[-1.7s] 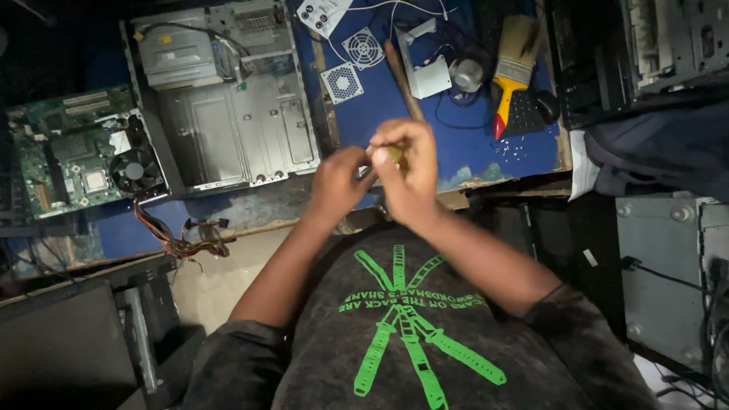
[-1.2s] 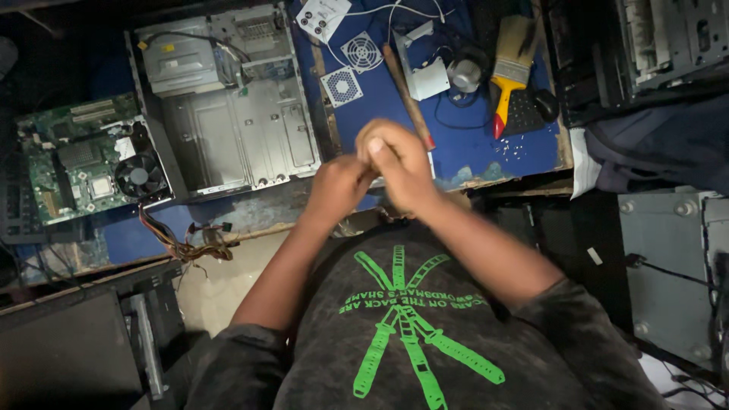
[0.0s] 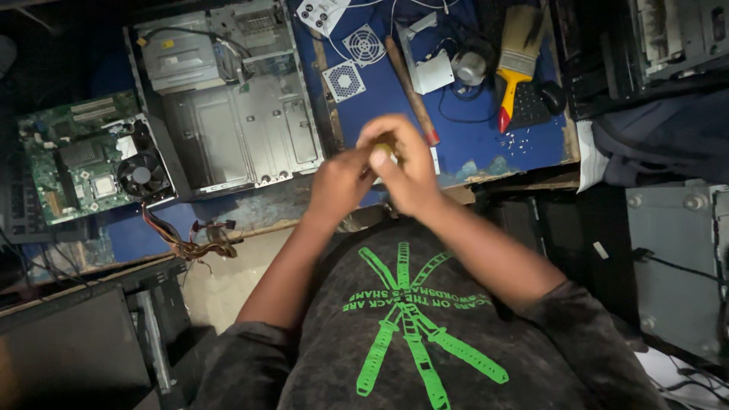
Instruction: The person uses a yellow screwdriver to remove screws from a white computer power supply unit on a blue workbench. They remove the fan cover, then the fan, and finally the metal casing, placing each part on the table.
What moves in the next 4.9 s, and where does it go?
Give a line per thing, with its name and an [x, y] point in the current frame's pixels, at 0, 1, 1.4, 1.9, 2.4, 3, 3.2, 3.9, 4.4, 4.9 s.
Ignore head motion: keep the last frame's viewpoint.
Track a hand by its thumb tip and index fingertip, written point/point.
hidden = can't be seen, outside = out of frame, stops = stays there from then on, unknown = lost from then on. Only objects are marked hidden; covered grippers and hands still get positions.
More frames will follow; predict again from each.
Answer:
yellow screwdriver: [382, 151] [342, 165] [331, 176] [319, 184] [324, 168] [318, 185] [318, 178] [343, 159] [342, 155] [337, 152]
left hand: [373, 169]/[372, 153] [370, 170]/[358, 162] [364, 177]/[354, 171] [366, 184]/[353, 176] [338, 188]/[332, 171] [328, 210]/[321, 202] [322, 204]/[315, 184] [344, 191]/[343, 163] [346, 183]/[343, 162] [351, 190]/[341, 162]
right hand: [372, 159]/[372, 144] [398, 138]/[398, 140] [391, 167]/[383, 170] [396, 178]/[389, 178] [525, 143]/[526, 146] [545, 117]/[559, 110] [533, 138]/[540, 135] [414, 182]/[413, 143] [410, 157]/[404, 150] [409, 153]/[407, 159]

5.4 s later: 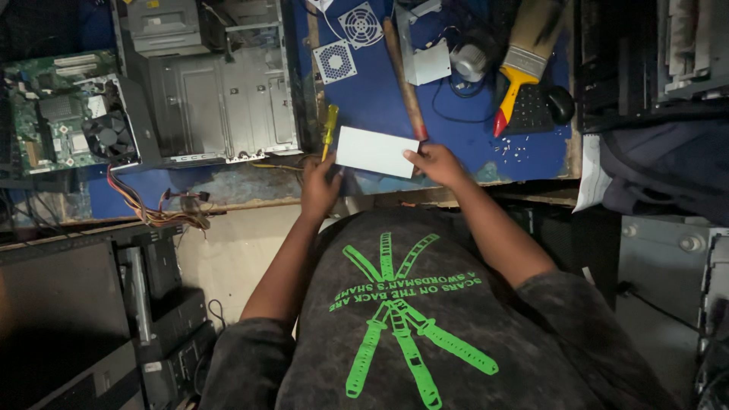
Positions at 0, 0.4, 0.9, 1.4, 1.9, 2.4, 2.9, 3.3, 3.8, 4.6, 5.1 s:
yellow screwdriver: [327, 141] [326, 149] [388, 143] [320, 151] [333, 147] [331, 145] [353, 126] [430, 122] [440, 127] [438, 142] [452, 153]
left hand: [343, 171]/[337, 148] [336, 179]/[329, 163] [372, 172]/[373, 156] [330, 180]/[323, 166] [345, 169]/[334, 144] [334, 167]/[329, 153] [345, 162]/[346, 137] [417, 144]/[423, 125] [423, 149]/[425, 136] [421, 154]/[424, 139] [365, 175]/[371, 137]
right hand: [398, 150]/[402, 158] [408, 139]/[408, 133] [413, 137]/[407, 115] [409, 190]/[426, 148] [392, 172]/[396, 125] [408, 141]/[412, 160] [413, 135]/[413, 115] [423, 129]/[427, 97] [429, 137]/[437, 102] [422, 152]/[427, 110] [453, 153]/[437, 148]

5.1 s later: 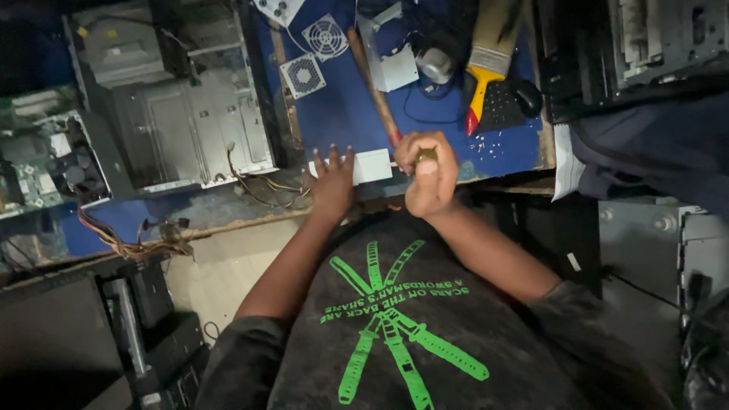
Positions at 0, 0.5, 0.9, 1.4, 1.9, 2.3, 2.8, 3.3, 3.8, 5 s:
yellow screwdriver: [425, 158] [433, 156] [411, 150] [402, 152] [405, 147] [405, 151] [405, 157] [403, 145] [400, 135] [402, 155]
left hand: [347, 184]/[349, 146] [346, 176]/[352, 153] [383, 174]/[383, 137] [396, 171]/[404, 154] [400, 159]/[403, 148] [397, 173]/[403, 157] [394, 169]/[399, 157] [392, 163]/[398, 142] [393, 158]/[392, 144] [394, 166]/[397, 154]
right hand: [426, 159]/[410, 155] [441, 160]/[450, 171] [433, 148]/[415, 139] [377, 172]/[409, 142] [406, 121]/[407, 128] [395, 149]/[410, 161] [375, 158]/[388, 152] [393, 167]/[405, 135] [419, 134]/[396, 129] [407, 124]/[399, 152]

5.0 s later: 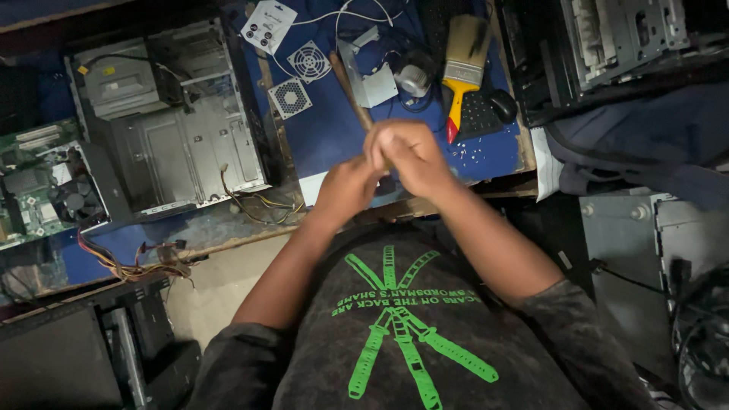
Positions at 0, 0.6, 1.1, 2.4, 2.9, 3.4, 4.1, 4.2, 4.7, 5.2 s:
yellow screwdriver: [386, 163] [389, 171] [336, 200] [295, 230] [267, 249] [261, 230] [316, 182] stops
left hand: [381, 175]/[383, 163] [376, 178]/[380, 170] [367, 199]/[372, 192] [350, 220]/[348, 213] [318, 234]/[313, 225] [303, 227]/[302, 214] [314, 199]/[313, 185] stops
right hand: [385, 131]/[381, 159] [411, 149]/[387, 151] [396, 172]/[385, 183] [438, 176]/[437, 168] [506, 129]/[516, 124] [450, 155]/[452, 148] [289, 196]/[277, 163] stops

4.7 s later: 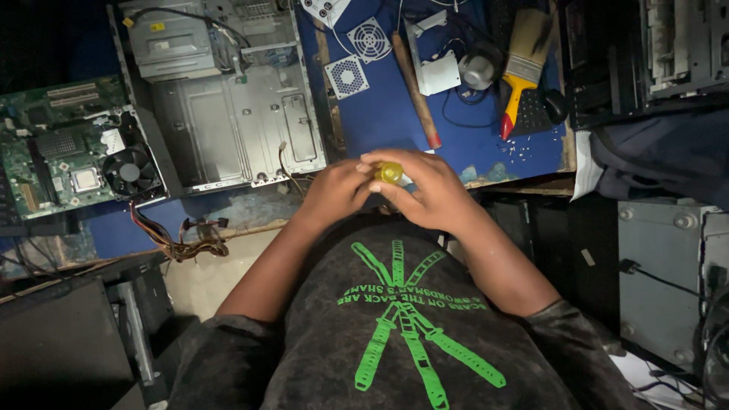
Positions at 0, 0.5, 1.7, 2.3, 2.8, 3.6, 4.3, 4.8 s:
yellow screwdriver: [388, 173] [388, 173] [386, 199] [391, 188] [412, 187] [393, 166] [382, 166] [385, 169]
left hand: [375, 183]/[377, 170] [375, 186]/[374, 175] [372, 193]/[376, 180] [377, 187]/[373, 176] [373, 186]/[371, 149] [378, 179]/[377, 169] stops
right hand: [377, 187]/[369, 154] [377, 188]/[370, 156] [378, 213]/[359, 190] [380, 195]/[379, 180] [411, 184]/[414, 185] [415, 140]/[382, 164] [394, 164]/[383, 162] [388, 157]/[387, 166]

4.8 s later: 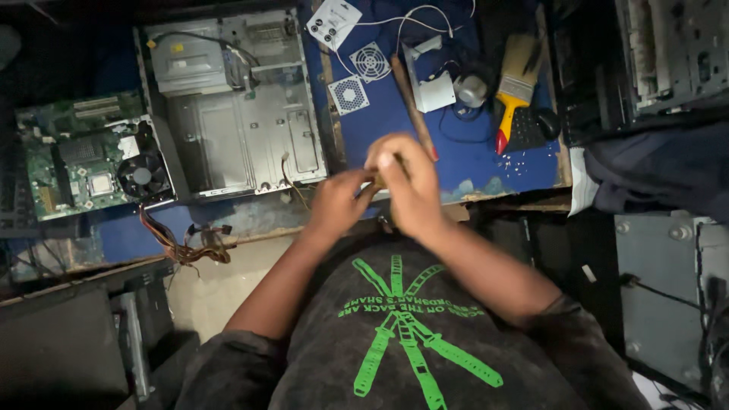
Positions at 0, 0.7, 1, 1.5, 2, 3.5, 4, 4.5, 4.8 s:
yellow screwdriver: [380, 177] [375, 192] [381, 197] [372, 197] [364, 190] [367, 179] [342, 169] [349, 161] [350, 165]
left hand: [373, 187]/[373, 175] [380, 189]/[370, 179] [368, 203]/[374, 185] [374, 198]/[366, 180] [366, 195]/[369, 189] [376, 201]/[376, 187] [354, 215]/[342, 181] [358, 214]/[349, 177] [356, 215]/[348, 179]
right hand: [381, 160]/[381, 170] [370, 211]/[382, 179] [365, 211]/[379, 188] [344, 223]/[360, 196] [400, 146]/[379, 157] [457, 185]/[456, 182] [540, 153]/[551, 150] [483, 164]/[489, 154] [406, 200]/[409, 158]

